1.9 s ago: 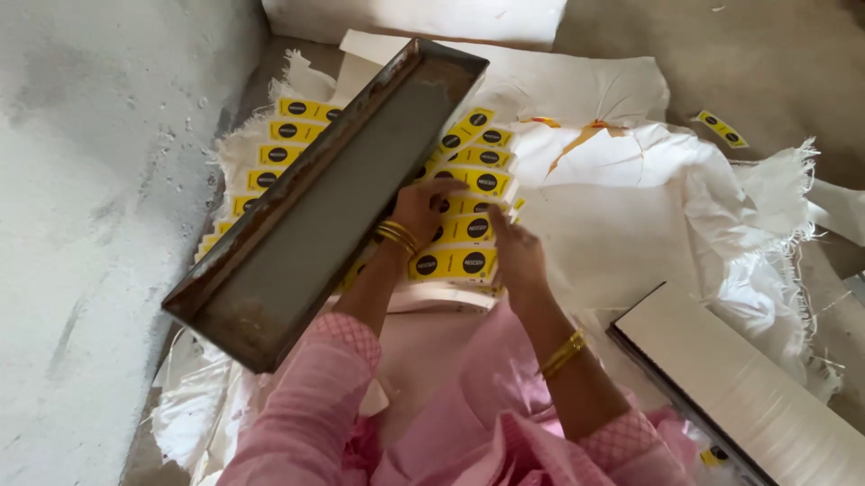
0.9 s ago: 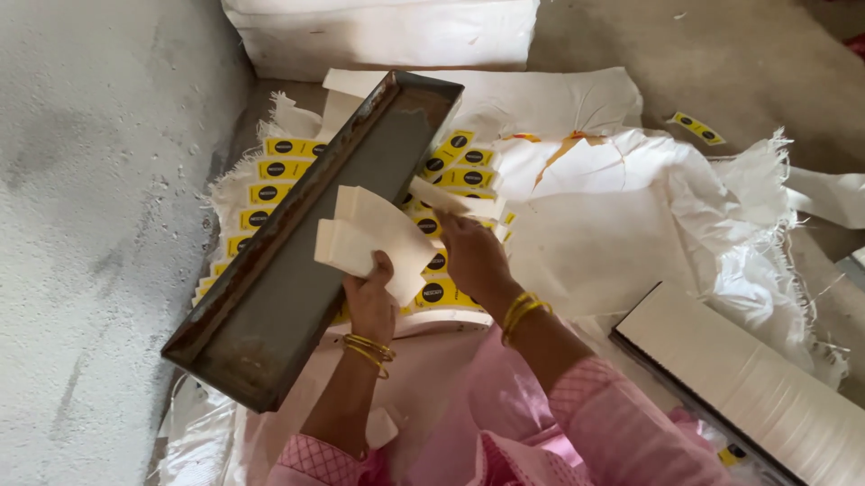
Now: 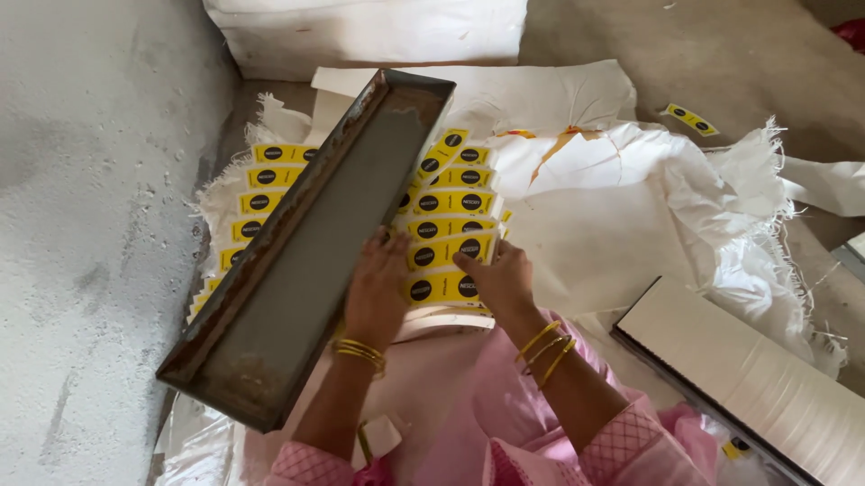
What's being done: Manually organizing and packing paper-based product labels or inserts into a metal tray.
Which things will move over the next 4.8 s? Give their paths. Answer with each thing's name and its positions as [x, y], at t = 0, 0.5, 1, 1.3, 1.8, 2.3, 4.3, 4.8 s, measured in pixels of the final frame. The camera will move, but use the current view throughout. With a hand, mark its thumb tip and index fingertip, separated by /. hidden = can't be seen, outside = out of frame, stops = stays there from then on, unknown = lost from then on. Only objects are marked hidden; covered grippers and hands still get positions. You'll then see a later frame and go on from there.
stack of yellow labels: [450, 269] [443, 274] [612, 436] [665, 424] [665, 444] [682, 451] [762, 427] [659, 413]
left hand: [399, 273]/[409, 244] [379, 274]/[383, 224] [545, 372]/[535, 346] [678, 394]/[676, 395] [668, 399]/[684, 410] [684, 417]/[682, 420] unknown
right hand: [454, 255]/[465, 255] [471, 256]/[474, 265] [632, 404]/[632, 381] [746, 426]/[705, 407] [725, 449]/[686, 431] [747, 466]/[714, 453] [794, 481]/[793, 432] [593, 374]/[605, 362]

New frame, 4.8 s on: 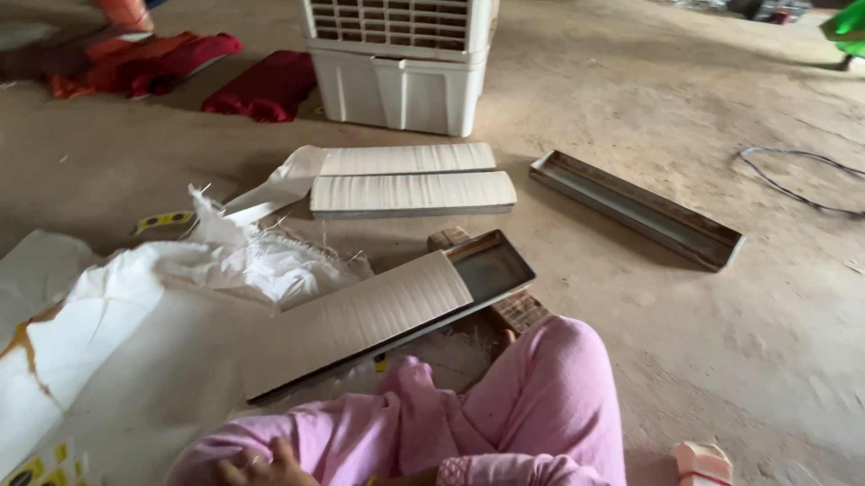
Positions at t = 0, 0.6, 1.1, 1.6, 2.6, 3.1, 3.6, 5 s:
stack of yellow labels: [235, 447] outside outside outside [449, 264] [440, 282] [444, 273] hidden
metal tray packed with labels: [385, 313] [385, 313] [385, 313] [385, 313] [385, 313] [385, 313] [385, 313] [342, 317]
right hand: [244, 453]/[240, 435] outside outside outside [452, 266]/[466, 269] [435, 266]/[436, 255] [443, 258]/[435, 258] [485, 286]/[487, 285]

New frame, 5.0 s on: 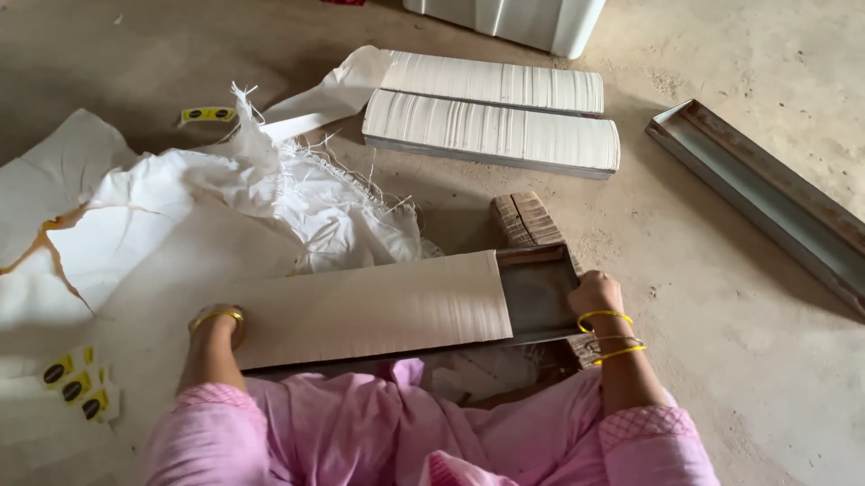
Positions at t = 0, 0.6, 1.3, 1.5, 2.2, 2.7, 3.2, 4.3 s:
metal tray packed with labels: [399, 308] [410, 322] stops
left hand: [246, 295]/[223, 298] [521, 334]/[515, 295] [501, 363]/[511, 333] [499, 355]/[507, 338] [503, 320]/[491, 272] [98, 470]/[82, 451] outside outside
right hand: [580, 288]/[583, 285] [495, 284]/[486, 270] [493, 273]/[494, 268] [496, 273]/[496, 268] [495, 295]/[497, 270] [534, 269]/[527, 255] [313, 335]/[300, 321] outside/[7, 408]

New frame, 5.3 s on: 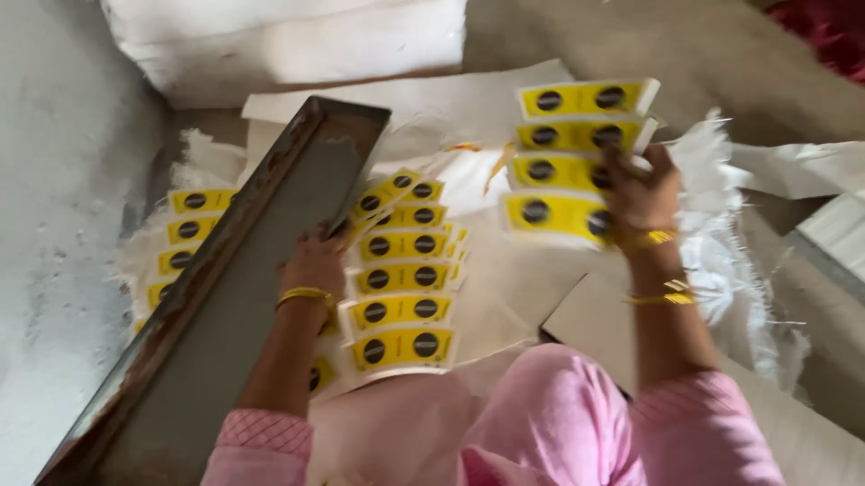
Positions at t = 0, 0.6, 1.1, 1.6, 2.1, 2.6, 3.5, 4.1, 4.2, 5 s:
stack of yellow labels: [584, 117] outside outside outside outside outside outside outside outside outside
stack of yellow labels: [568, 196] [514, 441] [512, 447] [537, 463] [480, 403] outside outside outside outside outside
left hand: [334, 258]/[347, 224] [531, 431]/[527, 418] [539, 441]/[537, 431] outside/[553, 479] [501, 410]/[481, 390] outside/[652, 462] outside outside outside outside
right hand: [609, 149]/[619, 161] [603, 427]/[616, 395] outside outside outside outside outside outside outside outside

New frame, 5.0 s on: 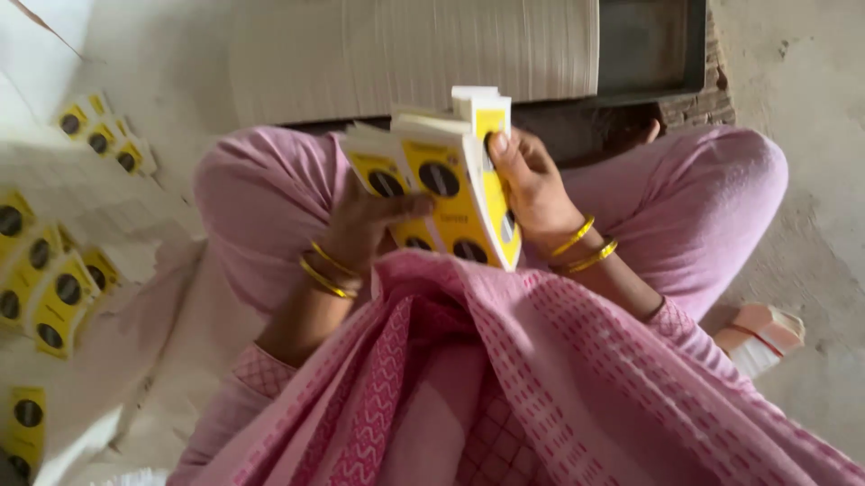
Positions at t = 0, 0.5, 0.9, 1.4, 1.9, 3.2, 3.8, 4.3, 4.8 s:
stack of yellow labels: [480, 182] [466, 196] [445, 194] [438, 196] [419, 202] [813, 218] [747, 198] [781, 199] [788, 208]
stack of yellow labels: [412, 196] [397, 203] [386, 203] [267, 232] [242, 211] [242, 211] [242, 211] [242, 211] hidden
left hand: [433, 208]/[429, 173] [406, 168]/[407, 152] [392, 188]/[364, 173] [242, 239]/[222, 220] [397, 190]/[402, 154] [708, 190]/[738, 154] [614, 122]/[640, 96] [757, 164]/[755, 80] [797, 138]/[800, 103]
right hand: [501, 138]/[469, 145] [483, 160]/[439, 154] [433, 184]/[429, 178] [446, 177]/[435, 172] [437, 184]/[431, 161] [864, 263]/outside [747, 225]/[823, 172] [745, 220]/[792, 179] outside

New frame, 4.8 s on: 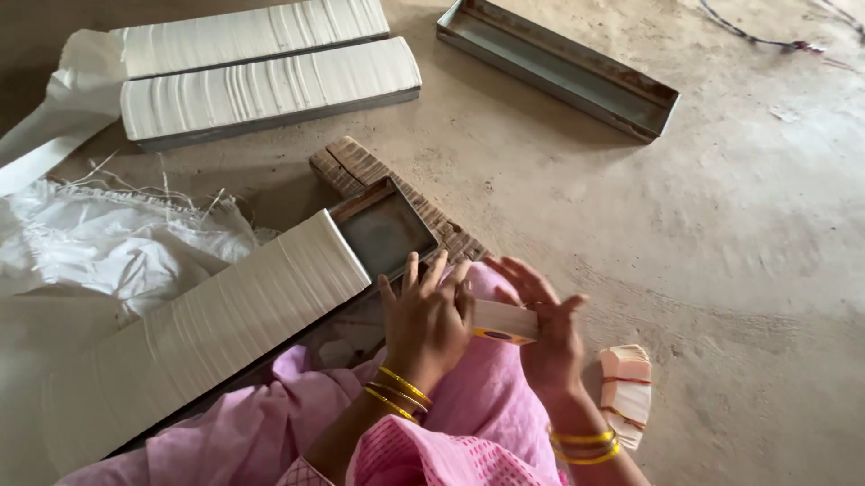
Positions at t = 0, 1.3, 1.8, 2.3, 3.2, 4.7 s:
stack of yellow labels: [493, 321] [458, 296] [456, 289] [454, 283] [361, 244] [356, 244]
left hand: [467, 284]/[464, 260] [367, 338]/[381, 289] unknown
right hand: [596, 292]/[528, 255] [479, 307]/[472, 268] unknown

